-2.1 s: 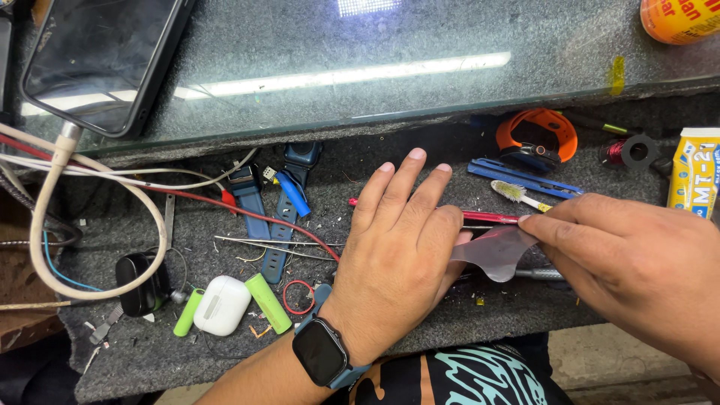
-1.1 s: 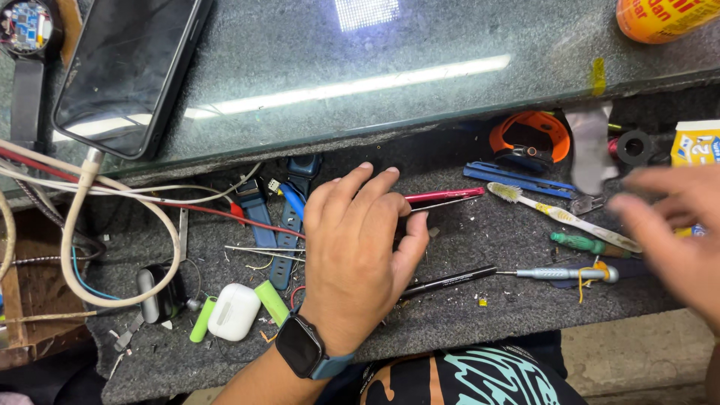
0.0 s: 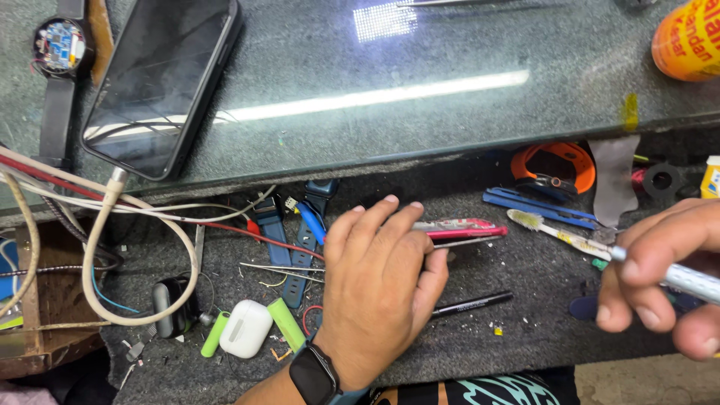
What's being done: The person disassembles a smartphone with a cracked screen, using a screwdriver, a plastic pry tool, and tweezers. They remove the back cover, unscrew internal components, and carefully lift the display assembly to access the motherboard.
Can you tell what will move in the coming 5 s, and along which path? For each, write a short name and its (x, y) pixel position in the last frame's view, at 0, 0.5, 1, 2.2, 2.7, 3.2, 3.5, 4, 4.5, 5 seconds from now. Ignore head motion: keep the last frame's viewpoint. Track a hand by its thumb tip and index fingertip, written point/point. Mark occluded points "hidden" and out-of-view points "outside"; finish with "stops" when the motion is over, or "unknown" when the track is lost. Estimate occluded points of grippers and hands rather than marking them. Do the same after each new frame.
silver screwdriver with yellow band: (681, 278) (614, 270) (609, 300) (613, 300) (607, 265) (603, 256) (628, 285) (598, 263) (619, 250) (644, 273)
left hand: (441, 256)/(426, 238) (443, 256)/(427, 239) (443, 259)/(429, 243) (444, 263)/(429, 249) (452, 255)/(438, 242) (464, 268)/(448, 253) (465, 268)/(451, 255) (462, 273)/(451, 251) (460, 273)/(446, 251) (437, 278)/(432, 251)
right hand: (685, 319)/(640, 275) (550, 273)/(545, 250) (533, 287)/(535, 264) (532, 287)/(531, 267) (535, 270)/(530, 247) (534, 273)/(524, 257) (546, 286)/(553, 274) (532, 270)/(541, 259) (559, 259)/(566, 253) (570, 253)/(554, 242)

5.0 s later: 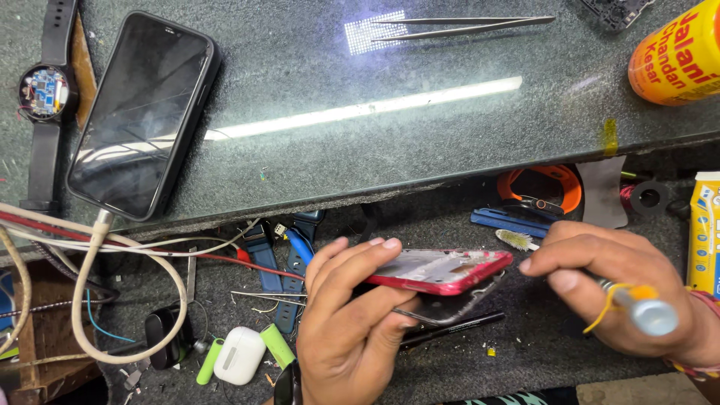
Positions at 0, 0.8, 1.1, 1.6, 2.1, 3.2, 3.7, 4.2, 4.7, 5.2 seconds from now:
red smartphone with loose screen: (433, 273) (452, 273) (462, 259) (463, 254) (496, 302) (428, 291) (402, 260) (407, 262) (441, 231) (463, 271)
silver screwdriver with yellow band: (628, 300) (603, 317) (619, 301) (609, 250) (597, 295) (527, 296) (497, 296) (500, 300) (528, 285) (546, 263)
left hand: (416, 316)/(410, 288) (435, 317)/(421, 283) (418, 285)/(429, 262) (425, 301)/(434, 259) (437, 353)/(424, 332) (461, 372)/(424, 240) (447, 337)/(400, 226) (436, 332)/(402, 229) (407, 285)/(400, 232) (411, 333)/(417, 228)
right hand: (554, 277)/(538, 266) (527, 304)/(535, 272) (534, 310)/(526, 251) (539, 293)/(526, 258) (539, 307)/(537, 300) (517, 396)/(481, 252) (479, 360)/(452, 253) (492, 354)/(454, 283) (514, 313)/(493, 302) (550, 303)/(523, 309)

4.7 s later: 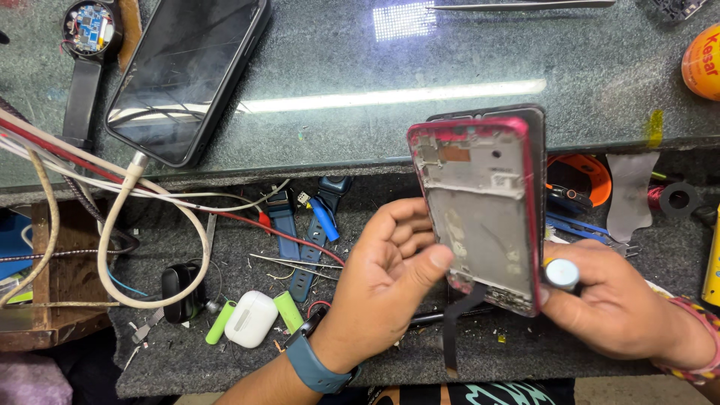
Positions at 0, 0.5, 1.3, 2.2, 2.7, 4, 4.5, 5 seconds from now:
red smartphone with loose screen: (478, 211) (495, 254) (457, 288) (441, 268) (449, 277) (453, 243) (458, 240) (462, 237)
silver screwdriver with yellow band: (560, 275) (576, 258) (546, 260) (564, 254) (559, 251) (546, 259) stops
left hand: (445, 256)/(438, 207) (450, 298)/(458, 202) (468, 369)/(485, 232) (469, 347)/(447, 224) (475, 352)/(452, 229) (473, 316)/(439, 197) (471, 312)/(438, 187) (496, 325)/(443, 183)
right hand: (543, 301)/(520, 290) (577, 298)/(546, 303) (544, 287)/(521, 311) (524, 275)/(519, 255) (520, 273)/(517, 253) (507, 320)/(518, 251) (511, 328)/(505, 264) (506, 323)/(492, 247)

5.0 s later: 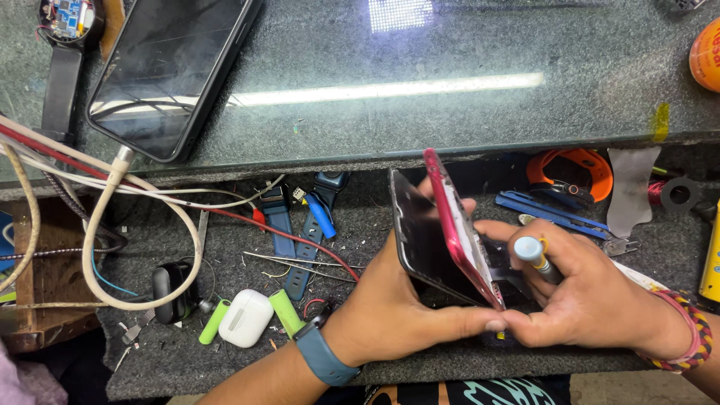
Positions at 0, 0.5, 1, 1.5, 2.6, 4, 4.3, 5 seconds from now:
red smartphone with loose screen: (458, 236) (474, 243) (485, 254) (538, 316) (553, 332) (591, 308) (592, 306) (547, 292)
silver screwdriver with yellow band: (537, 258) (546, 261) (554, 262) hidden (523, 233) (629, 235) (632, 236) (597, 249)
left hand: (495, 327)/(440, 180) (496, 331)/(447, 193) (501, 336)/(471, 216) (500, 329)/(471, 219) (495, 305)/(548, 298) (516, 402)/(500, 234) (517, 394)/(499, 232) (517, 378)/(477, 212)
right hand: (501, 322)/(487, 246) (506, 323)/(528, 275) (525, 330)/(537, 280) (516, 304)/(509, 220) (583, 313)/(489, 225) (665, 317)/(579, 222) (674, 320)/(584, 222) (612, 359)/(555, 223)

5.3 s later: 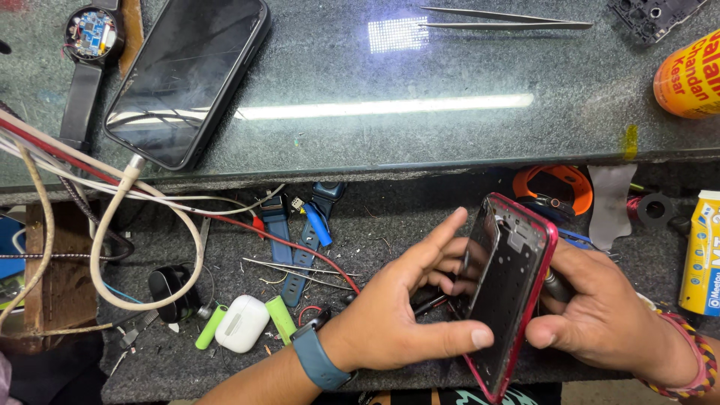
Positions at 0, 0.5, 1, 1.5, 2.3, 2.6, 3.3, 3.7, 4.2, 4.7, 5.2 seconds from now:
red smartphone with loose screen: (506, 292) (478, 296) (458, 289) (445, 300) (447, 305) (465, 326) (489, 244) (460, 251) (456, 240) (434, 227) (432, 237)
silver screwdriver with yellow band: (556, 285) (573, 273) (584, 288) (586, 340) (654, 315) (593, 276) (609, 224) (561, 252) (564, 235) (479, 336) (472, 322)
black tweezers with white lettering: hidden hidden hidden hidden hidden hidden (409, 311) (409, 311) (409, 311) (409, 311) (426, 302)
left hand: (479, 342)/(462, 210) (456, 296)/(464, 213) (457, 300)/(479, 235) (446, 286)/(481, 257) (455, 308)/(500, 282) (472, 341)/(507, 307) (421, 262)/(434, 218) (397, 228)/(409, 199) (389, 221)/(402, 207) (379, 218)/(378, 188) (375, 223)/(365, 208)
right hand: (539, 340)/(504, 246) (523, 325)/(532, 222) (524, 281)/(551, 246) (511, 314)/(528, 290) (590, 330)/(559, 279) (531, 311)/(524, 264) (554, 233)/(573, 217) (510, 277)/(512, 239) (517, 250)/(517, 210) (500, 369)/(485, 339) (490, 308)/(481, 285)

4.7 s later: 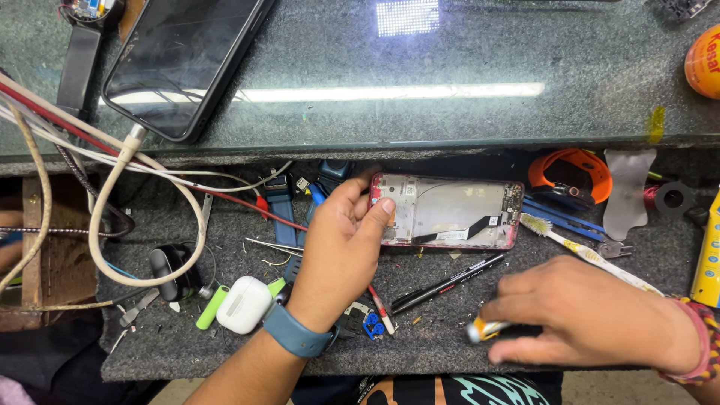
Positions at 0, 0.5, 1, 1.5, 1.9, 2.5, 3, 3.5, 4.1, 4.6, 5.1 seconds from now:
red smartphone with loose screen: (446, 213) (443, 223) (442, 226) (445, 237) (443, 238) (442, 236) (442, 246) stops
silver screwdriver with yellow band: (495, 326) (489, 312) (489, 312) (489, 312) (489, 312) (502, 305) (500, 305) (552, 318) (535, 241) (527, 233) (520, 236)
black tweezers with white lettering: (447, 283) (439, 289) (502, 297) (452, 250) (488, 292) (482, 300) stops
orange fitness band: (569, 178) (569, 178) (569, 178) (579, 174) stops
blue utility knife: (562, 220) (562, 220) (562, 220) (532, 205) (545, 205) stops
white and yellow toothbrush: (585, 253) (585, 253) (585, 253) (585, 253) (536, 225) (540, 230) (540, 230) (540, 230) hidden hidden hidden
left hand: (390, 201)/(390, 170) (386, 206)/(376, 190) (477, 319)/(498, 286) (443, 274)/(426, 207) (451, 286)/(459, 257) (463, 300)/(474, 274) (466, 310)/(473, 250) (450, 286)/(470, 244) stops
right hand: (508, 360)/(494, 328) (501, 297)/(492, 274) (526, 339)/(541, 293) (511, 262)/(539, 180) (512, 322)/(493, 268) (538, 316)/(523, 291) (534, 323)/(522, 297) (571, 345)/(534, 321) (498, 245)/(522, 242) (500, 237)/(525, 237) (498, 244)/(520, 240)

